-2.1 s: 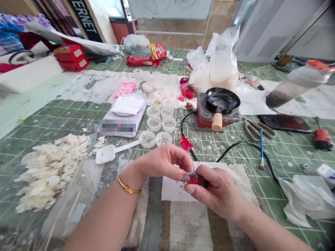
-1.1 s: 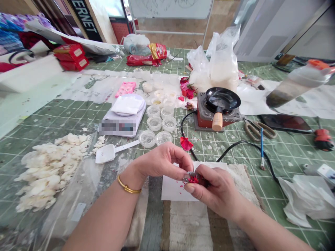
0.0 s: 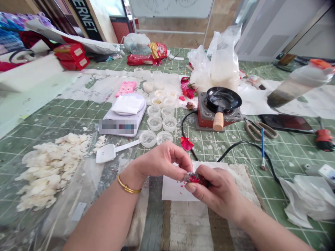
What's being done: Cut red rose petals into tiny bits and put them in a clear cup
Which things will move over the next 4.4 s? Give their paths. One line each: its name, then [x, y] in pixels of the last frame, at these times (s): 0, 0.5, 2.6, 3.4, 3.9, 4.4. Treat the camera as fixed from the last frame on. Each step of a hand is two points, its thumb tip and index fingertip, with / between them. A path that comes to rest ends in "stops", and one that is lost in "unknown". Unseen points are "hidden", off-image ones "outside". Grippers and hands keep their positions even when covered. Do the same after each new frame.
small metal thread snips: [200, 179] [201, 179] hidden hidden [207, 169] [224, 168]

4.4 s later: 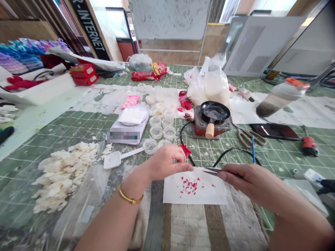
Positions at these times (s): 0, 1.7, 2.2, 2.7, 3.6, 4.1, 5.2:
small metal thread snips: [219, 172] [244, 178] stops
clear cup with white wax: [151, 100] [151, 100] [150, 98] [147, 96] [183, 154] [190, 153] [187, 155]
whole red rose petal: [185, 150] [185, 150] [185, 150] [185, 150] [201, 147] [204, 148] [204, 148]
left hand: [192, 169]/[186, 171] [152, 91]/[148, 87] [154, 96]/[151, 93] [151, 99]/[146, 80] [183, 161]/[195, 135] [188, 161]/[199, 139] [177, 185]/[173, 188]

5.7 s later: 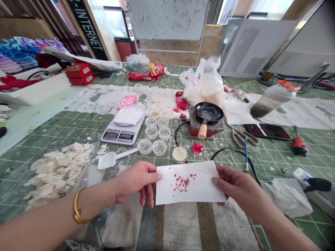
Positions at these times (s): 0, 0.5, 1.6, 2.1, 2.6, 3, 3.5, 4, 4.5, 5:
red rose petal snipped into bits: [183, 183] [176, 154] [180, 157] [180, 157] [180, 157] [182, 156] [183, 163] [179, 165] [180, 168] [181, 168]
white paper sheet: [189, 183] [180, 152] [174, 146] [186, 195] [185, 197] stops
clear cup with white wax: [180, 154] [180, 154] [180, 154] [180, 154] [180, 154] [182, 155] [184, 161] [181, 164] [183, 171] [182, 171]
blue paintbrush: [247, 153] [247, 153] [247, 153] [247, 153] [247, 153] [248, 150] [283, 128] [236, 156] [226, 164] [226, 165]
left hand: [167, 177]/[162, 184] [162, 151]/[156, 157] [167, 153]/[167, 153] [157, 187]/[152, 196] [173, 169]/[168, 159] [186, 160]/[176, 138] [188, 169]/[184, 137] [183, 177]/[178, 142] [183, 187]/[180, 148] [183, 187]/[179, 148]
right hand: [212, 176]/[206, 172] [201, 147]/[195, 144] [201, 162]/[188, 153] [218, 186]/[212, 173] unknown

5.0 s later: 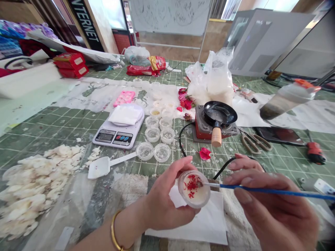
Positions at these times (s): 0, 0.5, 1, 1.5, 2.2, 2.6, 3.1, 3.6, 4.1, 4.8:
blue paintbrush: [264, 191] [263, 195] [262, 199] [261, 196] [261, 191] [261, 189] [260, 194] [263, 191] [260, 193] [256, 180]
right hand: [237, 191]/[248, 189] [238, 195]/[248, 193] [231, 199]/[244, 195] [230, 195]/[241, 191] [235, 195]/[243, 189] [234, 193]/[239, 189] [233, 196]/[239, 190] [236, 193]/[244, 188] [229, 192]/[237, 188] [241, 184]/[242, 178]

